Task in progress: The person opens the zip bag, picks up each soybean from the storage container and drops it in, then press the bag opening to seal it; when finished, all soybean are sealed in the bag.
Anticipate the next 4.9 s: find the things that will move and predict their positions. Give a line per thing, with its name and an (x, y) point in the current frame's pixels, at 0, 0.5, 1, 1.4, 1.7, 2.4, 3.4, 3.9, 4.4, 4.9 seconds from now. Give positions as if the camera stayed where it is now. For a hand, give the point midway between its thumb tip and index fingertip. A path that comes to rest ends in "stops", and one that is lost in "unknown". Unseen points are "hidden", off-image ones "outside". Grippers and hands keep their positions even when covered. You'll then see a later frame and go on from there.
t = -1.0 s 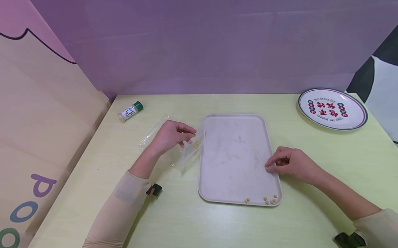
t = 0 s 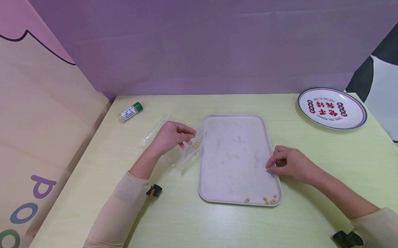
small yellow soybean: (267, 169) (265, 163) (257, 155) (246, 152) (236, 151) (212, 142) (197, 136) hidden hidden hidden
right hand: (272, 168) (271, 163) (263, 156) (252, 153) (244, 151) (221, 142) (206, 137) (205, 137) (217, 137) (240, 139)

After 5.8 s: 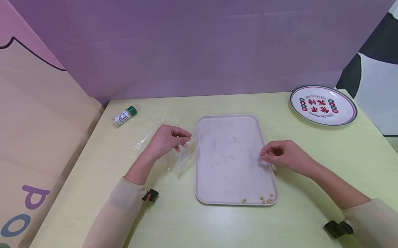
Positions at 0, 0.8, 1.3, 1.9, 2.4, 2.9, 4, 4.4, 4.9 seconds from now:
small yellow soybean: (268, 165) (268, 165) (265, 166) (263, 164) (252, 155) (235, 151) (196, 138) (194, 139) hidden
right hand: (267, 156) (270, 165) (271, 166) (269, 164) (259, 155) (243, 151) (205, 139) (203, 140) (210, 143)

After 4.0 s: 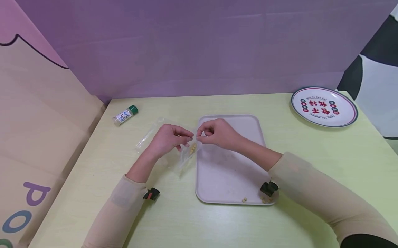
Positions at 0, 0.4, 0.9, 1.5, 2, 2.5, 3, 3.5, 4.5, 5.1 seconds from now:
small yellow soybean: (246, 199) (246, 199) (246, 199) (246, 199) (246, 199) (246, 199) (246, 199) (244, 199) (236, 169) (223, 150)
right hand: (206, 139) (204, 139) (211, 142) (229, 157) (243, 171) (250, 186) (251, 197) (251, 198) (244, 169) (231, 150)

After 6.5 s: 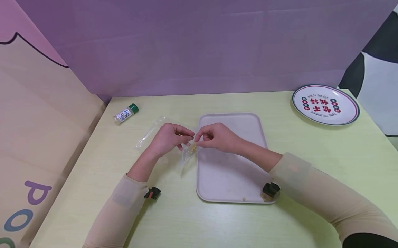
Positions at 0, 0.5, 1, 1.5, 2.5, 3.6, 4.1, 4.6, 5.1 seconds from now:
small yellow soybean: (244, 199) (244, 199) (244, 199) (244, 199) (244, 199) (243, 197) (235, 176) (226, 153) (212, 139)
right hand: (204, 143) (215, 144) (229, 162) (239, 176) (250, 197) (253, 194) (245, 175) (235, 154) (222, 140)

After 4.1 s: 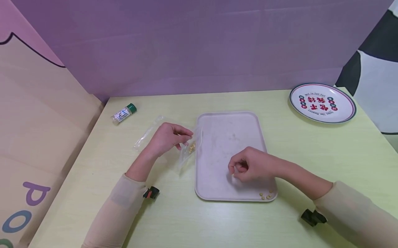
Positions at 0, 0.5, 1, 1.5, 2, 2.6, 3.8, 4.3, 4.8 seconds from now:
small yellow soybean: (233, 175) (224, 152) (210, 138) (200, 136) hidden hidden hidden hidden hidden
right hand: (243, 174) (233, 153) (219, 140) (209, 136) (208, 136) (222, 147) (257, 183) (264, 188) (267, 194)

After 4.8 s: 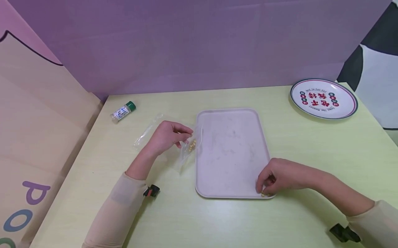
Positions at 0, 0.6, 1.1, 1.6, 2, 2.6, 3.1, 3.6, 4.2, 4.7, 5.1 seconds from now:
small yellow soybean: (261, 192) (259, 189) (250, 171) (235, 152) (225, 145) (210, 137) (199, 136) hidden hidden hidden hidden
right hand: (268, 192) (265, 188) (256, 170) (244, 152) (235, 145) (219, 138) (207, 137) (207, 134) (226, 144) (244, 160) (253, 178)

